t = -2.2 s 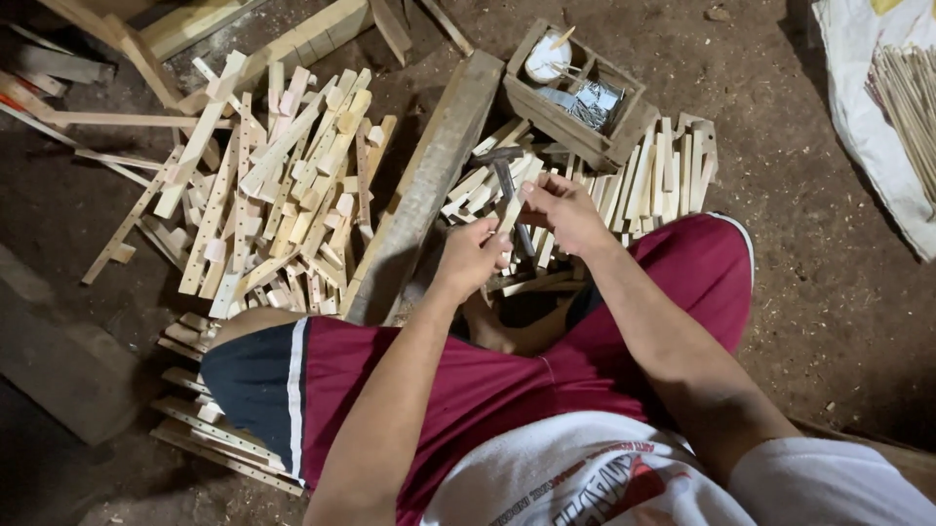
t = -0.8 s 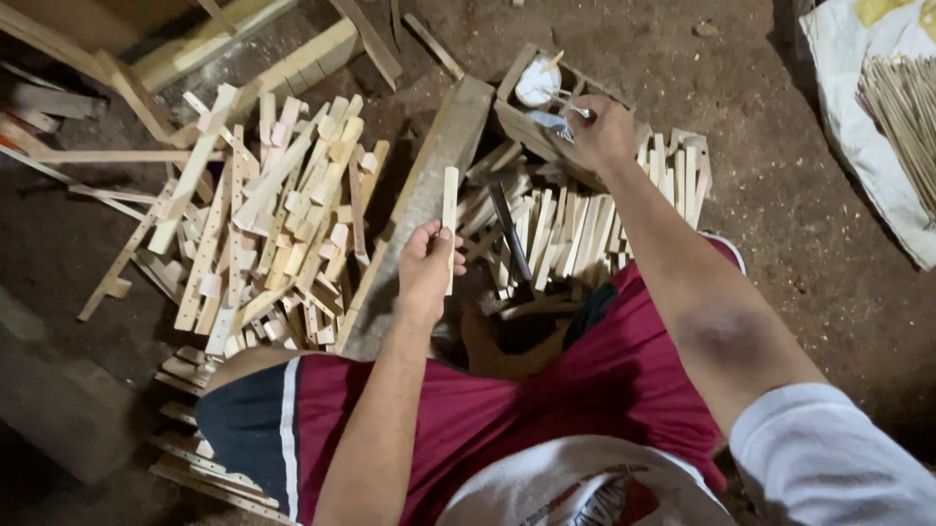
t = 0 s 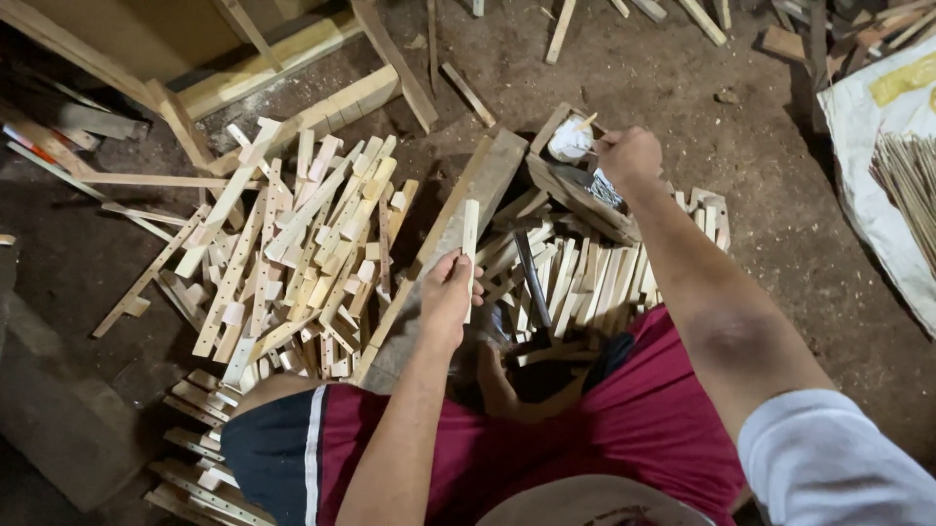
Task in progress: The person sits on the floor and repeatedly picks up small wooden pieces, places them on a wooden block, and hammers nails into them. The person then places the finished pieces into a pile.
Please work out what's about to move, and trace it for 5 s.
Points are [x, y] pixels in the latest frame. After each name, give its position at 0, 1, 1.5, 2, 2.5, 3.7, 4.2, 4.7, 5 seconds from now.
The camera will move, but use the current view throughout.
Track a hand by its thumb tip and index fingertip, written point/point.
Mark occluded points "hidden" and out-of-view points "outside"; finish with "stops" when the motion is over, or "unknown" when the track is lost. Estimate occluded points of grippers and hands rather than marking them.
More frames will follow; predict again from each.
short pale wooden strip: [469, 260] [497, 267] [499, 270] [501, 271] [472, 252] [461, 256] [453, 250] [450, 256] [495, 258]
thin glue applicator stick: [592, 146] [533, 221] [535, 226] [538, 220] [505, 319] [514, 283] [560, 206] [593, 150] [593, 150]
left hand: [464, 258]/[467, 254] [486, 266]/[496, 257] [487, 269]/[499, 259] [488, 272]/[498, 261] [467, 255]/[475, 247] [456, 259]/[462, 250] [457, 256]/[447, 248] [474, 268]/[453, 264] [355, 231]/[340, 233]
right hand: [599, 148]/[599, 149] [544, 222]/[543, 217] [547, 238]/[545, 236] [552, 233]/[549, 231] [515, 324]/[513, 310] [533, 296]/[531, 285] [553, 163]/[551, 154] [454, 293]/[468, 295] [490, 282]/[505, 277]

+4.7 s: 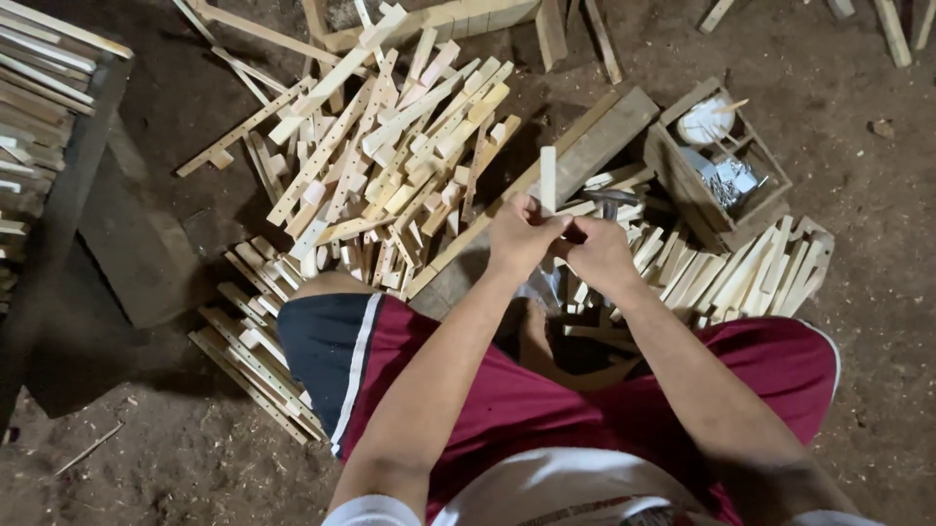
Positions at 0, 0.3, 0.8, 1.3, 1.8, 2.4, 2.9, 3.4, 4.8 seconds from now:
short pale wooden strip: [548, 205] [594, 222] [607, 249] [613, 257] [610, 258] [603, 260] [563, 242] [550, 186] [560, 186]
long wooden strip with small blocks: hidden hidden [466, 141] [524, 171] [512, 215] [516, 213] [523, 218] [489, 225] [485, 228]
long yellowish wooden strip with holes: hidden [454, 138] [472, 160] [491, 182] [473, 167] stops
left hand: [569, 224]/[546, 214] [456, 150]/[440, 148] [435, 158]/[422, 163] [451, 236]/[449, 238] [439, 250]/[437, 254] [471, 273]/[460, 260] [474, 261]/[471, 245] [547, 211]/[539, 197] [559, 200]/[545, 182]
right hand: [541, 243]/[553, 250] [581, 244]/[593, 245] [595, 263]/[602, 268] [599, 274]/[604, 277] [598, 277]/[601, 279] [591, 280]/[595, 283] [544, 278]/[552, 274] [508, 246]/[507, 246] [733, 192]/[735, 185]

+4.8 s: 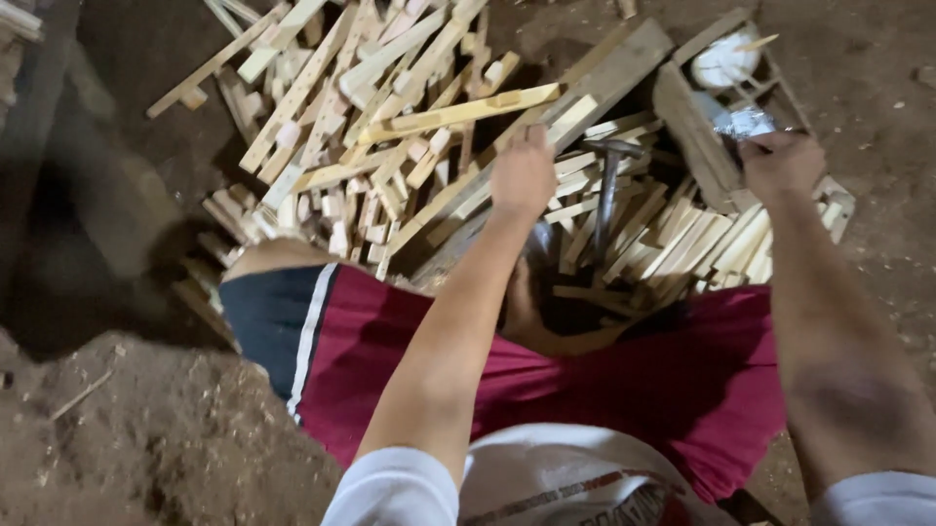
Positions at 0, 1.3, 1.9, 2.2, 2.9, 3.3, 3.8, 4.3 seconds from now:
dark metal claw hammer: [608, 187] [608, 187] [608, 187] [608, 187] [608, 187] [608, 187] [605, 183] [629, 154]
small steel nail: hidden hidden hidden [758, 142] [590, 152] [564, 129] [544, 133] [545, 132]
left hand: [550, 153]/[537, 132] [548, 150]/[537, 135] [562, 146]/[547, 135] [554, 147]/[545, 132] [555, 146]/[541, 120] [548, 134]/[554, 129] stops
right hand: [744, 148]/[747, 140] [729, 146]/[732, 135] [744, 138]/[745, 133] [778, 136]/[790, 125] [589, 160]/[598, 137] [574, 135]/[584, 122] [593, 224]/[604, 221] [621, 188]/[612, 203]

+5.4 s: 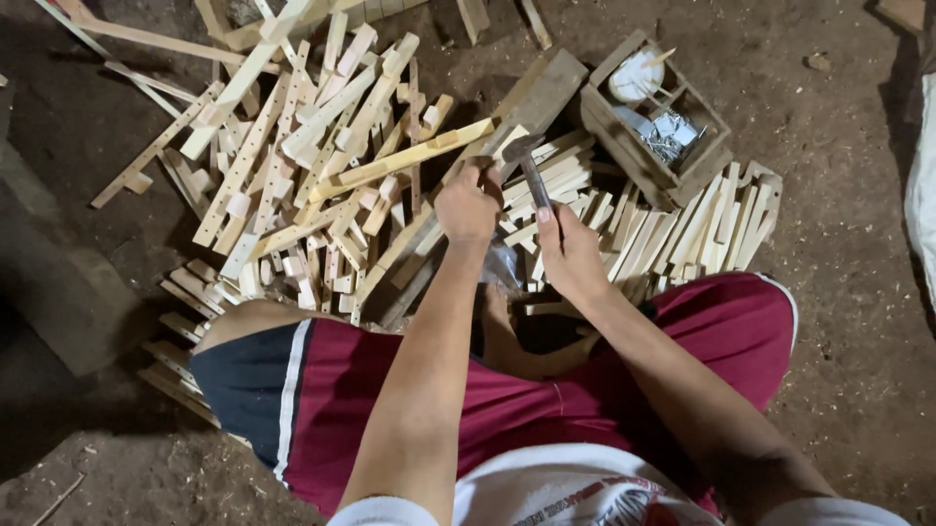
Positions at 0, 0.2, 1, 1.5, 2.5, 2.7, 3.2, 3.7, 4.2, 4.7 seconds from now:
short pale wooden strip: [496, 161] [496, 159] [495, 160] [495, 162] [495, 163] [492, 160] [495, 162] [494, 161] [494, 170] [439, 201]
long wooden strip with small blocks: [424, 222] [424, 221] [423, 219] [424, 224] [427, 224] [424, 221] [423, 221] [421, 219] [424, 224] [443, 176]
dark metal claw hammer: [535, 184] [524, 184] [533, 179] [548, 185] [532, 191] [527, 186] [535, 193] [528, 186] [549, 130] [548, 142]
left hand: [494, 170]/[486, 167] [487, 177]/[479, 185] [489, 172]/[488, 172] [496, 185]/[480, 173] [501, 177]/[483, 166] [499, 181]/[480, 167] [500, 182]/[486, 180] [498, 177]/[480, 178] [493, 190]/[477, 183] [412, 159]/[414, 172]
right hand: [543, 213]/[533, 223] [531, 214]/[526, 221] [531, 209]/[525, 193] [551, 216]/[542, 193] [538, 220]/[527, 216] [534, 218]/[524, 215] [537, 222]/[525, 227] [527, 212]/[530, 222] [549, 164]/[553, 147] [535, 217]/[532, 232]

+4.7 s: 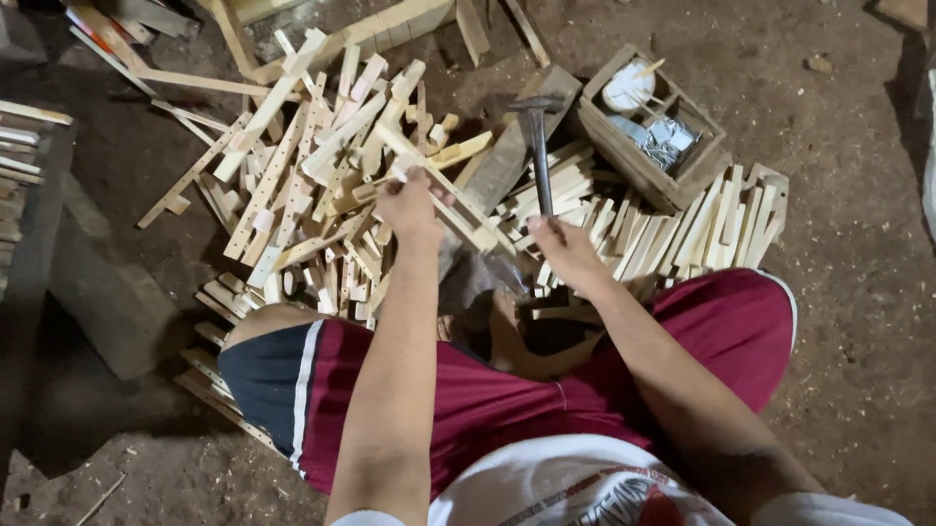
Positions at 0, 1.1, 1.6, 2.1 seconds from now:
short pale wooden strip: [439, 209] [483, 190] stops
long wooden strip with small blocks: [442, 186] [438, 229] stops
left hand: [413, 171]/[415, 183] [474, 215]/[463, 200] [479, 210]/[470, 201] [479, 210]/[471, 198]
right hand: [529, 220]/[529, 236] [667, 160]/[666, 154] [668, 157]/[666, 149] [662, 162]/[665, 150]

